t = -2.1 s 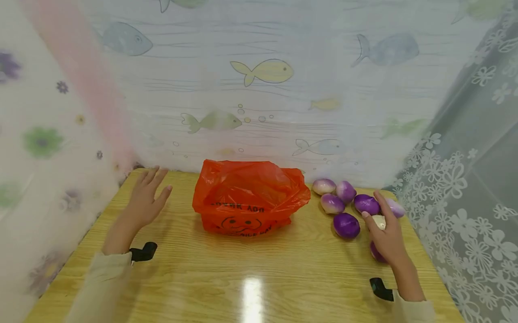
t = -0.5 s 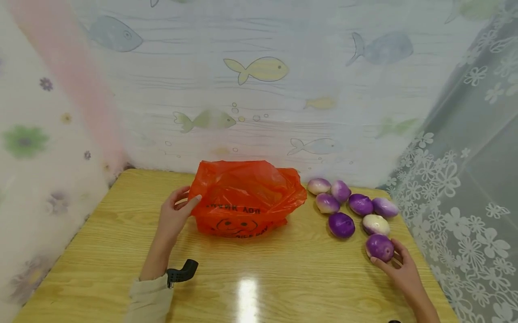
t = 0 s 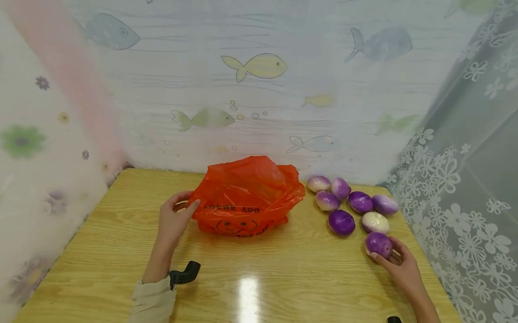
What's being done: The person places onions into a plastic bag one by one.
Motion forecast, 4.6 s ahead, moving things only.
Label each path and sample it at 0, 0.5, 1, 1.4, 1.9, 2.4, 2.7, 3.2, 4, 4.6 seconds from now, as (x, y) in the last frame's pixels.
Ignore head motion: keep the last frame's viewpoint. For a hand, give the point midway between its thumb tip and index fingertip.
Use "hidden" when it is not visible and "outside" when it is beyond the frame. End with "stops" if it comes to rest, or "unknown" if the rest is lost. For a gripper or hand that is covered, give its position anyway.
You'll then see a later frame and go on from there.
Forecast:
purple onion: (379, 246) (376, 245) (375, 246) (371, 241) (352, 237) (335, 234) (329, 234) (316, 229) (284, 203) (254, 150)
right hand: (379, 243) (376, 243) (373, 244) (368, 240) (350, 236) (333, 234) (326, 234) (316, 229) (284, 202) (253, 150)

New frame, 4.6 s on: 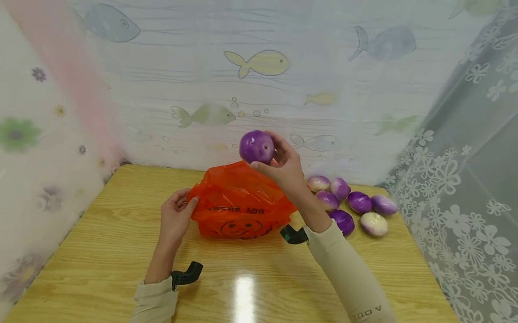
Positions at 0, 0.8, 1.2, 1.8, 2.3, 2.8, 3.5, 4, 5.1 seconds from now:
purple onion: (257, 148) (239, 169) (236, 186) (232, 195) (236, 191) (227, 194) stops
right hand: (256, 148) (235, 169) (231, 186) (230, 193) (230, 190) (230, 188) (241, 187) (289, 171) (335, 203)

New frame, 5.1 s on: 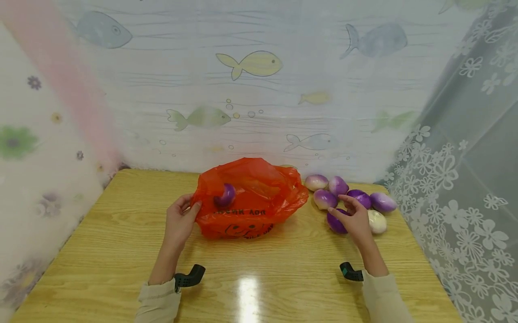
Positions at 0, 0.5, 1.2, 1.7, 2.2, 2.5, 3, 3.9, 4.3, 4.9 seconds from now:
dark purple onion: (338, 222) (337, 223) (337, 225) (336, 227) (334, 227) (330, 225) (314, 225) (289, 222) (275, 215) (258, 191)
right hand: (333, 201) (333, 210) (332, 221) (333, 225) (331, 225) (329, 223) (313, 225) (289, 223) (274, 215) (258, 191)

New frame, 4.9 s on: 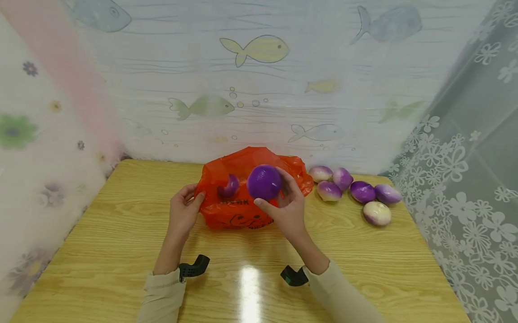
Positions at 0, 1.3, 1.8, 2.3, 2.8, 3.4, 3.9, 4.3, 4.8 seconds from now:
dark purple onion: (265, 183) (242, 176) (241, 174) (247, 177) (241, 180) (241, 186) (241, 188) (242, 184) (245, 187)
right hand: (263, 183) (236, 176) (236, 174) (244, 176) (236, 180) (236, 185) (236, 187) (238, 183) (244, 186)

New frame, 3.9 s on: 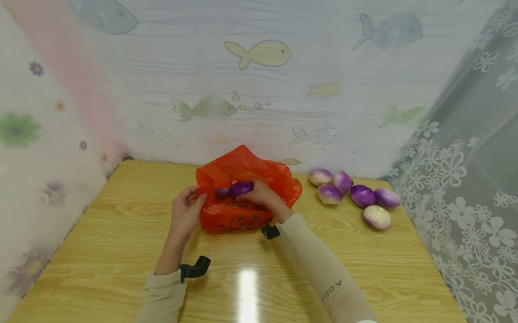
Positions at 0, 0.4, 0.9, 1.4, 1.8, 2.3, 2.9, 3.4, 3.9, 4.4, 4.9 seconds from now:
dark purple onion: (242, 190) (243, 186) (246, 188) (254, 195) stops
right hand: (237, 188) (239, 185) (245, 188) (253, 195) (269, 183) (311, 168) (325, 181) (332, 186) (331, 191) stops

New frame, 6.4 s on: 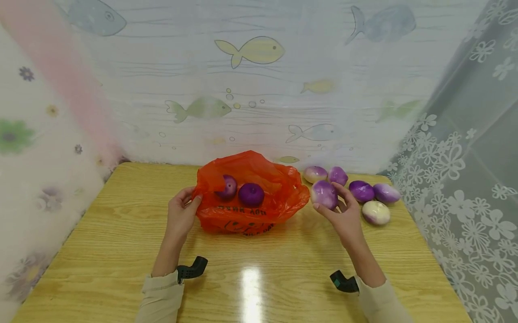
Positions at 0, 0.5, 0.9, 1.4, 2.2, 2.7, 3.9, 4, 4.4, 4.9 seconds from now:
purple and white onion: (324, 196) (305, 182) (280, 184) (256, 180) (241, 177) (241, 174) (243, 178) stops
right hand: (321, 193) (304, 182) (277, 184) (253, 179) (238, 175) (237, 175) (241, 178) stops

